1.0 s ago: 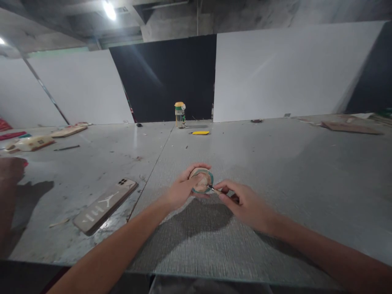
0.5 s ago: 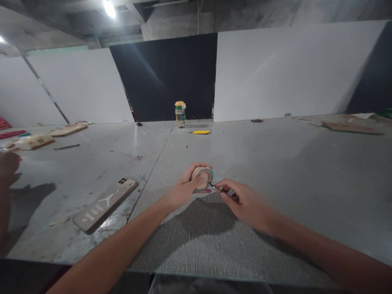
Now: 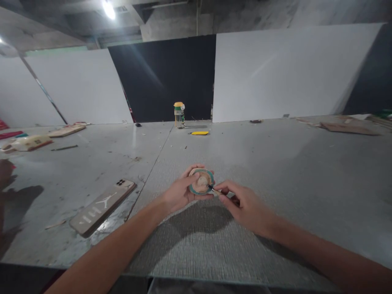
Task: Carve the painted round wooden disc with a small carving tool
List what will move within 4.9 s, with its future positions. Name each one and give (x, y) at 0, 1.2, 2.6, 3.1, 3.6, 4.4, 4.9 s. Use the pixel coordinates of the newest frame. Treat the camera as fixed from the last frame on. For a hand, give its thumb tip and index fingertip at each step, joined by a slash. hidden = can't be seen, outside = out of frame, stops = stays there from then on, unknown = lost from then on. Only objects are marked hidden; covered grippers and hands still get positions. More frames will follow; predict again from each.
left hand: (201, 173)/(203, 169) (206, 176)/(209, 169) (209, 181)/(210, 171) (210, 180)/(208, 169) (209, 182)/(210, 172) (209, 181)/(207, 172) (206, 178)/(204, 168)

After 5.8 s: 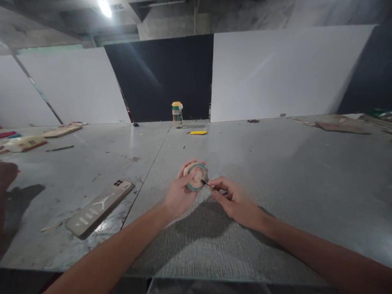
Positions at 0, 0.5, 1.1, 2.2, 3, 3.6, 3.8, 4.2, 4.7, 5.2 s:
round wooden disc with teal painted rim: (195, 176) (198, 177) (195, 181) (197, 187) (199, 180) (199, 185) (197, 184) stops
small metal carving tool: (213, 189) (216, 189) (215, 193) (214, 203) (219, 194) stops
left hand: (197, 171)/(197, 163) (200, 171)/(200, 173) (203, 176)/(204, 170) (204, 183)/(209, 178) (207, 181)/(206, 171) (205, 189)/(204, 174) (200, 188)/(202, 172) (195, 185)/(200, 171) (205, 189)/(206, 171) (200, 187)/(201, 168)
right hand: (212, 190)/(207, 187) (215, 192)/(209, 188) (216, 195)/(209, 192) (217, 206)/(208, 204) (218, 196)/(211, 194) (218, 200)/(210, 200) (218, 200)/(209, 197) (216, 201)/(207, 197) (217, 198)/(210, 198) (217, 199)/(210, 196)

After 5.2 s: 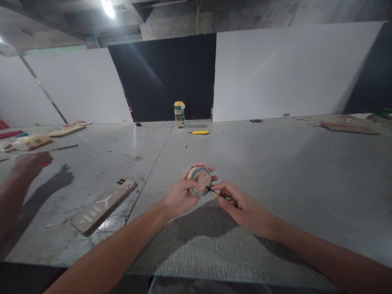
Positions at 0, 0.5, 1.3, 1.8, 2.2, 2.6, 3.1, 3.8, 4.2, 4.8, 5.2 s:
round wooden disc with teal painted rim: (200, 180) (200, 181) (201, 184) (203, 183) (199, 183) (200, 183) (202, 187) (199, 188) (199, 189) (198, 195) (200, 195)
small metal carving tool: (219, 195) (218, 194) (215, 198) (215, 201) (213, 200) (215, 200) (214, 202) (216, 197) (215, 198) (217, 194) (218, 194)
left hand: (202, 186)/(203, 168) (199, 181)/(203, 166) (201, 168)/(209, 170) (205, 171)/(213, 175) (195, 165)/(206, 170) (193, 166)/(204, 169) (198, 167)/(209, 174) (196, 168)/(205, 174) (201, 170)/(208, 178) (203, 174)/(210, 191) (202, 169)/(213, 189)
right hand: (219, 198)/(212, 195) (218, 195)/(210, 191) (221, 204)/(207, 206) (220, 207)/(201, 200) (218, 205)/(200, 199) (219, 204)/(202, 199) (218, 207)/(200, 202) (221, 206)/(205, 205) (225, 205)/(206, 205) (233, 204)/(214, 204) (226, 200)/(207, 199)

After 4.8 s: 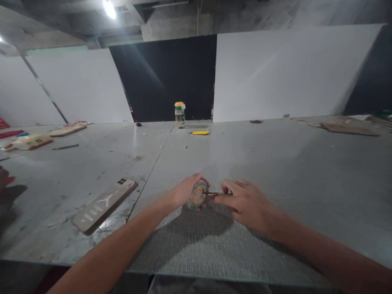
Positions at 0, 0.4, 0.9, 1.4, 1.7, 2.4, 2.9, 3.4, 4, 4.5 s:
round wooden disc with teal painted rim: (198, 194) (201, 194) (201, 190) (201, 189) (200, 188) stops
left hand: (203, 174)/(210, 191) (203, 169)/(214, 189) (200, 166)/(211, 180) (202, 170)/(211, 180) (201, 170)/(210, 179) (198, 165)/(207, 172) (200, 167)/(208, 175) (202, 168)/(210, 179) (202, 168)/(209, 177) (201, 166)/(209, 174)
right hand: (233, 204)/(214, 203) (227, 200)/(208, 199) (222, 196)/(206, 194) (219, 195)/(207, 193) (220, 197)/(207, 193) (216, 199)/(205, 193) (215, 204)/(204, 201) (218, 205)/(207, 204) (218, 204)/(204, 194) (219, 203)/(204, 193)

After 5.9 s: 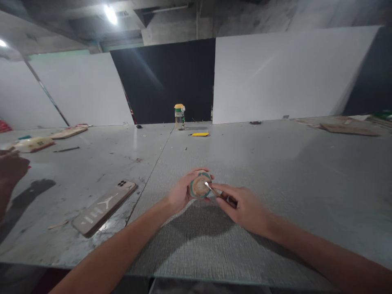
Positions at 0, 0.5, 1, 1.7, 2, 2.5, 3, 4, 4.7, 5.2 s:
left hand: (200, 173)/(209, 172) (209, 188)/(211, 175) (206, 192)/(206, 170) (202, 174)/(208, 171) (202, 174)/(208, 176) (199, 173)/(210, 171) (193, 167)/(206, 171) (198, 174)/(207, 171) (202, 172)/(209, 171) (203, 173)/(211, 174)

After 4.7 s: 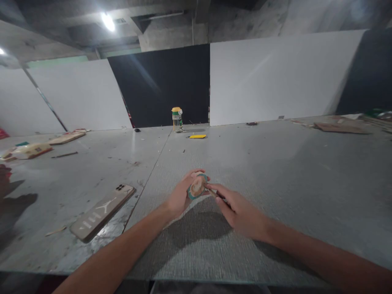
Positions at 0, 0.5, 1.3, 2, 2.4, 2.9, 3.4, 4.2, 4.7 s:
small metal carving tool: (217, 195) (217, 196) (217, 198) (216, 201) (215, 202) (217, 196) (217, 204) (217, 201) (217, 198)
left hand: (198, 174)/(205, 173) (199, 175)/(207, 176) (200, 176)/(209, 181) stops
right hand: (215, 198)/(204, 186) (215, 199)/(203, 188) (215, 201)/(204, 195) (214, 204)/(204, 198) stops

